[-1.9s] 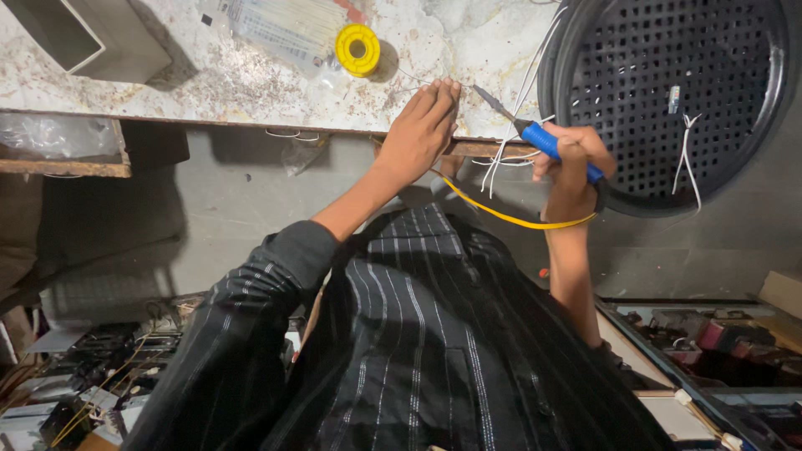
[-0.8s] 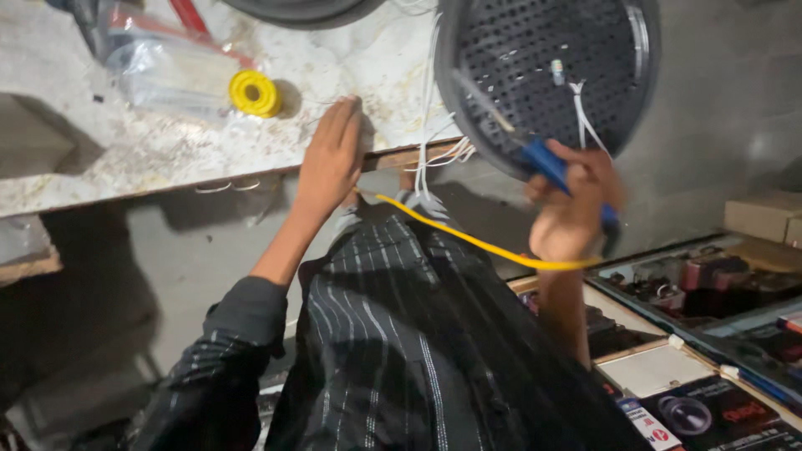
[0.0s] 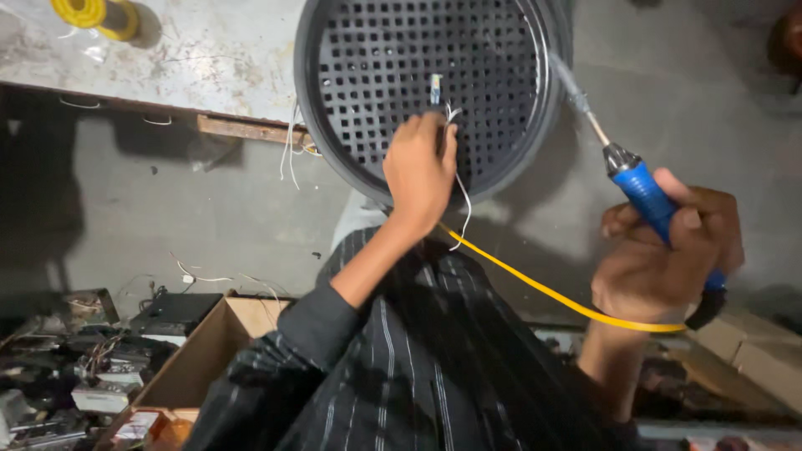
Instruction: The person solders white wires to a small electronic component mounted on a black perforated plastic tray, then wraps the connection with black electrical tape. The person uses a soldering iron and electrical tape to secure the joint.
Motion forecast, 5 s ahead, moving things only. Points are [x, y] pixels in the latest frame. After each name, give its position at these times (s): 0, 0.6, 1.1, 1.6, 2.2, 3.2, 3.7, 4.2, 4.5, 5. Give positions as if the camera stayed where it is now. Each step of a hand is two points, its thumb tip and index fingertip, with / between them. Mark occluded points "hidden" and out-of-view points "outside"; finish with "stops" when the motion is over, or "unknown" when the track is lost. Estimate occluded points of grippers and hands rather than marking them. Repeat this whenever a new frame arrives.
blue soldering iron with yellow cord: [639, 188] [639, 135] [658, 76] [611, 47] [522, 55] [671, 30] [685, 69] [645, 86] [630, 85] [624, 84]
white twin wire: [459, 179] [475, 208] [513, 194] [519, 189] [528, 183] [531, 181] [535, 190] stops
small blue circuit board: [436, 89] [436, 89] [436, 89] [436, 89] [500, 96] [508, 95] stops
left hand: [453, 128]/[443, 126] [462, 154]/[458, 146] [489, 139]/[481, 129] [492, 133]/[486, 125] [502, 128]/[495, 117] [504, 139]/[499, 113] stops
right hand: [700, 211]/[660, 198] [701, 130]/[664, 139] [725, 61]/[679, 65] [661, 38]/[623, 33] [551, 65]/[524, 55] [723, 25]/[669, 11] [738, 49]/[680, 49] [680, 62]/[637, 73] [665, 57]/[624, 72] [658, 57]/[619, 71]

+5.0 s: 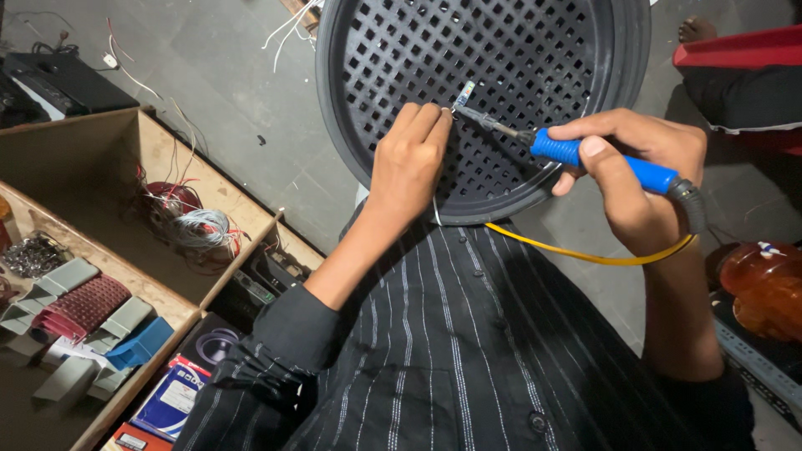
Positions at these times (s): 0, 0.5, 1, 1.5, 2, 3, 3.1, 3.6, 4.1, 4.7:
blue soldering iron with yellow cord: [556, 147] [544, 145] [530, 146] [531, 147] [525, 149] [530, 163] [535, 167] [541, 165] [559, 149] [528, 83]
white twin wire: [436, 203] [434, 207] [432, 209] [434, 210] [433, 209] [433, 209] [434, 208] [433, 207] [430, 196] [423, 166]
small blue circuit board: [465, 95] [465, 95] [465, 95] [465, 95] [465, 95] [461, 94] [461, 93] [460, 94] [457, 94] [482, 138]
left hand: [439, 139]/[446, 111] [438, 140]/[443, 117] [436, 135]/[438, 126] [436, 132]/[436, 127] [437, 131]/[437, 127] [436, 130]/[437, 122] [434, 131]/[437, 123] [432, 132]/[433, 124] [432, 126]/[432, 113] [453, 158]/[452, 145]
right hand: [595, 139]/[560, 133] [572, 133]/[543, 129] [558, 137]/[531, 128] [560, 136]/[533, 129] [551, 133]/[528, 129] [558, 154]/[535, 143] [566, 156]/[541, 149] [571, 158]/[548, 145] [585, 159]/[567, 133] [494, 140]/[511, 132]

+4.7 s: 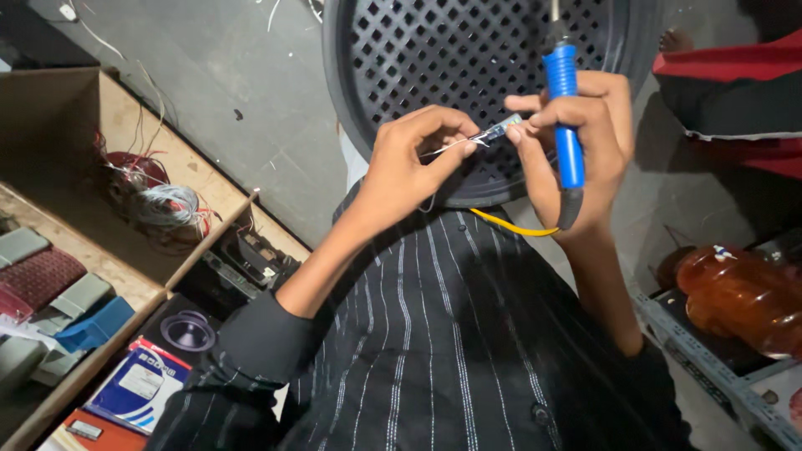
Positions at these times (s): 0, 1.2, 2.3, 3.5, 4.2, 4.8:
blue soldering iron with yellow cord: [561, 73] [528, 68] [577, 73] outside outside outside
white twin wire: [439, 150] [426, 132] [408, 83] [404, 58] [332, 161] [330, 158]
small blue circuit board: [501, 128] [463, 110] [421, 62] [414, 35] [403, 2] outside
left hand: [470, 145]/[469, 132] [447, 120]/[445, 121] [410, 86]/[404, 89] [406, 61]/[398, 67] [401, 31]/[390, 34] [396, 29]/[388, 34]
right hand: [517, 129]/[539, 120] [471, 108]/[499, 114] [524, 108]/[540, 115] outside outside outside

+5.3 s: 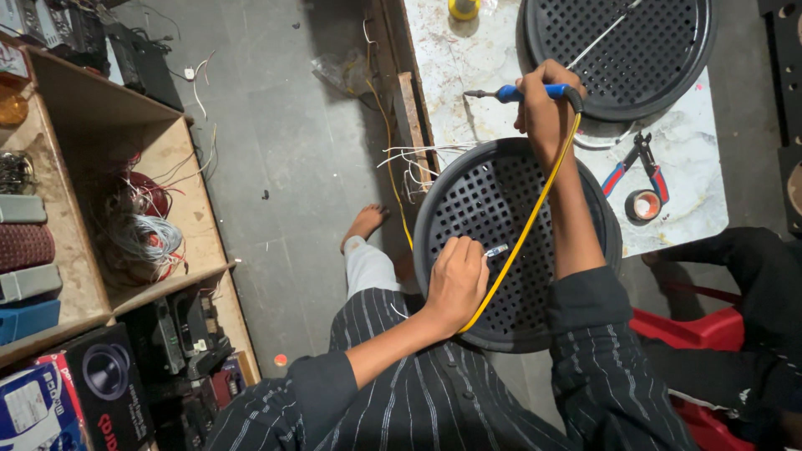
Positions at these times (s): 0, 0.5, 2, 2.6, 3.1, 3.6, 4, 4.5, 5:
blue soldering iron with yellow cord: [511, 93] [512, 97] [556, 328] [553, 285] [543, 281] [544, 278] [540, 278] [578, 338] [542, 367]
white twin wire: [399, 312] [398, 313] [402, 324] [473, 286] [489, 285] [489, 282] [492, 281] [484, 275] [483, 271]
small blue circuit board: [496, 251] [496, 252] [497, 265] [505, 277] [503, 287] [501, 285] [507, 284] [502, 273] [500, 268]
left hand: [484, 260]/[479, 261] [483, 264]/[479, 263] [484, 273]/[478, 272] [484, 282]/[479, 280] [488, 286]/[485, 282] [487, 286]/[490, 282] [491, 286]/[496, 284] [485, 280]/[489, 274] [486, 274]/[486, 269]
right hand: [525, 75]/[525, 95] [525, 77]/[525, 98] [575, 334]/[567, 333] [524, 293]/[534, 294] [522, 292]/[528, 294] [517, 288]/[526, 292] [516, 288]/[523, 291] [566, 361]/[578, 345] [548, 383]/[551, 369]

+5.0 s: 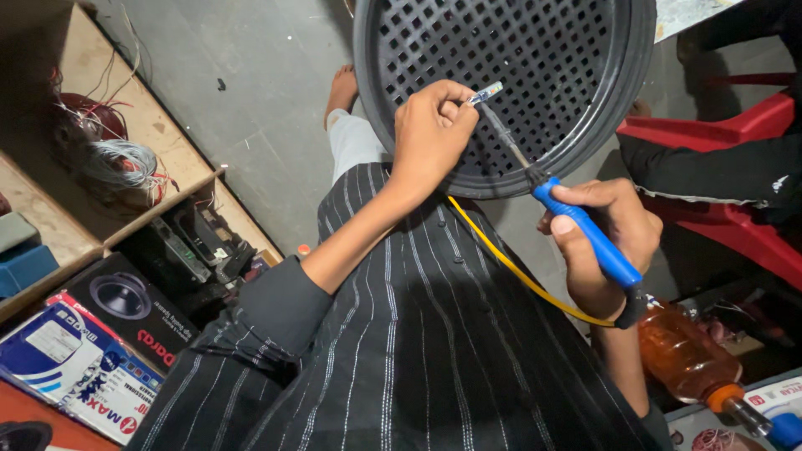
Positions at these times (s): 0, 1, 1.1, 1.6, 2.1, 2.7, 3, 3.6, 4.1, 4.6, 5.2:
blue soldering iron with yellow cord: [554, 197] [550, 191] [548, 191] [544, 189] [592, 196] [620, 163] [584, 115] [572, 111] [571, 111] [577, 109] [581, 103]
white twin wire: [466, 104] [468, 103] [467, 103] [466, 106] [470, 106] [475, 111] [470, 133] [458, 137] [463, 140] [462, 141] [458, 135]
small blue circuit board: [486, 93] [488, 92] [488, 93] [487, 96] [491, 95] [501, 102] [515, 129] stops
left hand: [469, 107]/[470, 101] [471, 107]/[471, 102] [470, 107]/[470, 103] [471, 109]/[468, 102] [471, 110]/[469, 101] [476, 112]/[462, 71] [484, 131]/[476, 69] [488, 129]/[470, 62] [485, 135]/[473, 66] [488, 132]/[469, 76] [488, 129]/[470, 80]
right hand: [563, 213]/[566, 195] [558, 205]/[560, 190] [555, 206]/[559, 191] [553, 204]/[555, 188] [595, 214]/[605, 197] [601, 196]/[612, 173] [541, 139]/[559, 140] [530, 134]/[551, 134] [527, 137]/[551, 137] [529, 135]/[555, 135] [529, 134]/[561, 131]

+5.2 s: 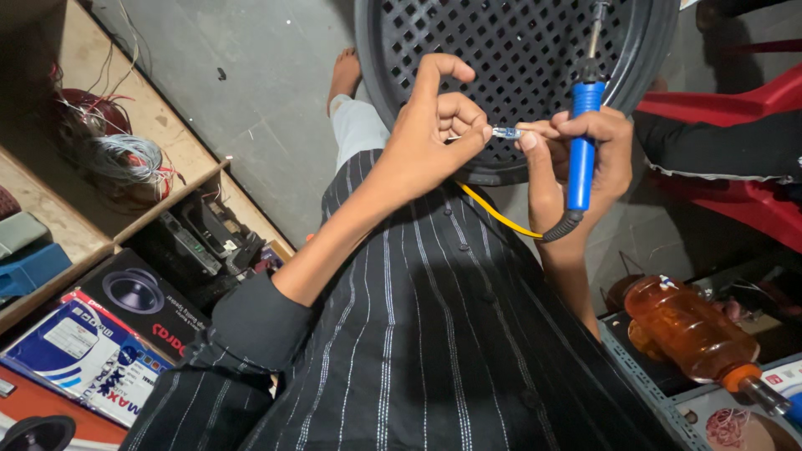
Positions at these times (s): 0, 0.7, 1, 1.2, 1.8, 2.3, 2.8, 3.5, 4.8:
blue soldering iron with yellow cord: [586, 100] [581, 95] [580, 93] [579, 92] [588, 99] [641, 69] outside outside outside
white twin wire: [454, 137] [460, 138] [461, 137] [460, 137] [464, 129] [463, 87] [450, 55] [353, 133] [359, 144]
small blue circuit board: [509, 133] [509, 126] [508, 125] [507, 125] [509, 133] [485, 79] [472, 45] [463, 22] [469, 36]
left hand: [486, 129]/[465, 77] [489, 128]/[466, 72] [491, 128]/[468, 71] [488, 129]/[466, 73] [484, 130]/[468, 63] [460, 86]/[455, 87] [441, 56]/[443, 54] [436, 38]/[440, 35] [440, 50]/[442, 47]
right hand: [530, 135]/[565, 132] [525, 127]/[550, 128] [523, 123]/[546, 124] [523, 122]/[548, 126] [528, 138]/[570, 129] [595, 87]/[610, 89] outside outside outside

